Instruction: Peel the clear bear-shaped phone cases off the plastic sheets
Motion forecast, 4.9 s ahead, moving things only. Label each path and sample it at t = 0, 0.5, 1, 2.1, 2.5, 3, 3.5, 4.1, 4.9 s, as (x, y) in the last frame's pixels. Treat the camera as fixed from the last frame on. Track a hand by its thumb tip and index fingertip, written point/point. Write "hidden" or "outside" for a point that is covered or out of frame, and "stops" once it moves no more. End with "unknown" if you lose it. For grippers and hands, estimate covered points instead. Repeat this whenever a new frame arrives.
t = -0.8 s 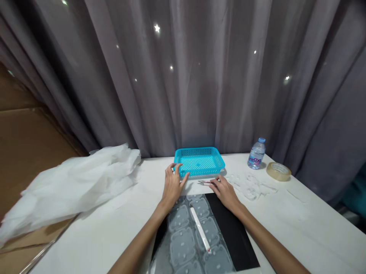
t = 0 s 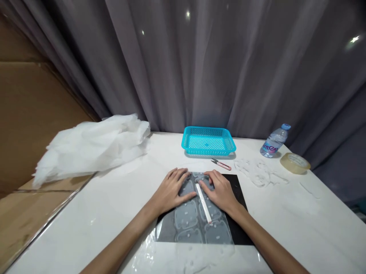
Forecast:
white craft knife: (204, 202) (204, 202) (204, 202) (224, 193) (229, 189) (236, 182) (237, 188) (231, 187) (230, 192)
clear bear-shaped case: (210, 209) (210, 210) (212, 213) (211, 195) (213, 202) (213, 204) (212, 200) stops
left hand: (195, 194)/(192, 174) (200, 197)/(194, 175) (204, 201)/(198, 178) (217, 251)/(227, 217) outside/(231, 236) (211, 197)/(204, 176) (212, 197)/(209, 173) (212, 197)/(210, 176) (212, 197)/(211, 176)
right hand: (201, 180)/(203, 176) (201, 189)/(200, 178) (202, 189)/(201, 179) (226, 180)/(220, 182) (226, 179)/(225, 179) (226, 172)/(226, 174) (217, 185)/(215, 186) (215, 190)/(217, 192) (217, 193)/(218, 196)

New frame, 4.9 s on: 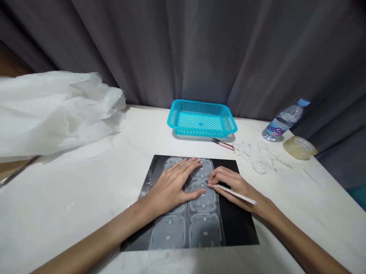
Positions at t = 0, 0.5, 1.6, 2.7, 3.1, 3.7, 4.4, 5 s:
white craft knife: (233, 193) (232, 199) (264, 136) (217, 165) (218, 166) (243, 171) (244, 168) (243, 163)
clear bear-shaped case: (203, 170) (203, 170) (193, 145) (182, 145) (184, 147) (180, 146) (184, 153) (187, 154)
left hand: (203, 190)/(203, 165) (204, 193)/(195, 153) (206, 150)/(202, 151) (191, 140)/(179, 144) (191, 141)/(180, 141) (193, 146)/(183, 142) (193, 146)/(192, 148) (194, 148)/(182, 146)
right hand: (210, 187)/(211, 190) (206, 179)/(198, 176) (228, 126)/(220, 134) (195, 151)/(198, 157) (196, 156)/(199, 161) (208, 150)/(202, 159) (205, 151)/(205, 164) (204, 153)/(206, 163)

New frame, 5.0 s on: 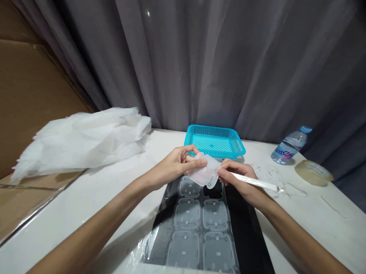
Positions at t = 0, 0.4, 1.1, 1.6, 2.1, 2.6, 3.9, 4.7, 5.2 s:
white craft knife: (253, 181) (259, 178) (261, 179) (269, 180) (262, 176) (262, 173) (236, 136) (217, 207) (215, 207)
clear bear-shaped case: (205, 170) (212, 170) (216, 174) (216, 174) (216, 174) (218, 174) (218, 134) (212, 146) (212, 146)
left hand: (212, 165)/(202, 164) (211, 167)/(208, 163) (212, 175)/(211, 165) (214, 175)/(213, 166) (209, 180)/(212, 165) (211, 168)/(214, 167) (198, 210)/(197, 190) (195, 218)/(193, 190) (191, 206)/(192, 191)
right hand: (219, 170)/(221, 179) (225, 163)/(227, 173) (225, 163)/(227, 174) (226, 162)/(231, 176) (225, 163)/(227, 172) (226, 162)/(230, 171) (224, 128)/(227, 135) (198, 205)/(197, 203) (197, 205)/(196, 205)

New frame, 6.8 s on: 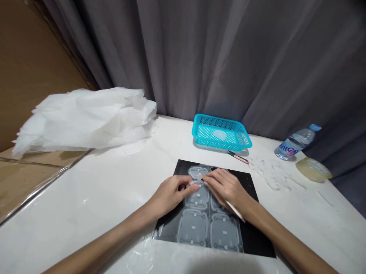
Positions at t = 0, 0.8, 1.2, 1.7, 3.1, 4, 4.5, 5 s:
white craft knife: (230, 205) (256, 186) (221, 191) (223, 192) (227, 187) (231, 180) (232, 178) (232, 172)
clear bear-shaped case: (197, 174) (196, 175) (189, 173) (190, 174) (183, 186) (192, 195) (199, 190) (215, 127)
left hand: (200, 185)/(187, 195) (207, 176)/(206, 178) (198, 166)/(199, 172) (198, 168)/(196, 178) (193, 190)/(185, 196) (195, 172)/(204, 199) (182, 156)/(212, 184) (226, 126)/(218, 115)
right hand: (210, 180)/(204, 176) (219, 178)/(205, 169) (201, 180)/(199, 176) (199, 185)/(202, 185) (209, 178)/(208, 174) (214, 170)/(214, 170) (218, 165)/(217, 168) (221, 160)/(220, 163)

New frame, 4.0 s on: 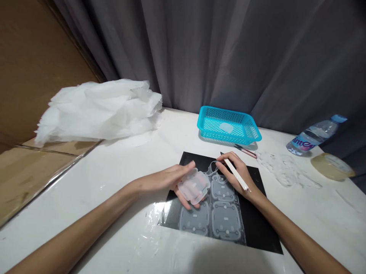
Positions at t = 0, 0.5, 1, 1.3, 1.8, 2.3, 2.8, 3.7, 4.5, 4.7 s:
white craft knife: (236, 174) (236, 171) (237, 166) (237, 167) (247, 188) (249, 175) (262, 195) (251, 199) (245, 206) (243, 203)
clear bear-shaped case: (194, 186) (202, 182) (218, 119) (217, 125) stops
clear bear-shaped case: (222, 190) (222, 190) (222, 190) (222, 190) (223, 185) (221, 184) (221, 175) stops
left hand: (197, 163)/(207, 191) (184, 147)/(215, 176) (232, 117)/(223, 105) (215, 176)/(210, 164) (204, 164)/(199, 169) (199, 155)/(195, 158) (197, 142)/(194, 142) (227, 206)/(223, 181) (221, 201)/(221, 176) (220, 197)/(220, 175)
right hand: (218, 163)/(218, 162) (222, 158)/(221, 160) (226, 152)/(224, 156) (226, 151)/(223, 157) (223, 183)/(222, 177) (237, 158)/(236, 163) (241, 175)/(234, 166) (230, 194)/(224, 192) (225, 191)/(220, 190) (225, 189)/(219, 182)

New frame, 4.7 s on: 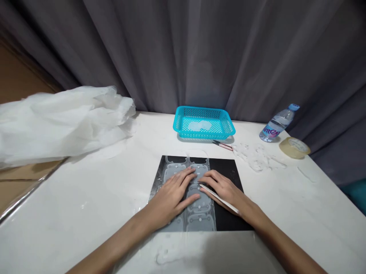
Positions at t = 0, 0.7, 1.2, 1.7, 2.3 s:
white craft knife: (219, 199) (226, 209) (234, 154) (226, 172) (212, 186)
clear bear-shaped case: (200, 172) (200, 172) (206, 151) (178, 168) (180, 175)
left hand: (199, 196)/(198, 176) (198, 194)/(196, 171) (197, 193)/(188, 159) (185, 165)/(189, 165) (187, 171)/(183, 173)
right hand: (202, 189)/(197, 183) (201, 189)/(196, 185) (217, 145)/(214, 149) (204, 158)/(198, 160) (190, 177)/(191, 179)

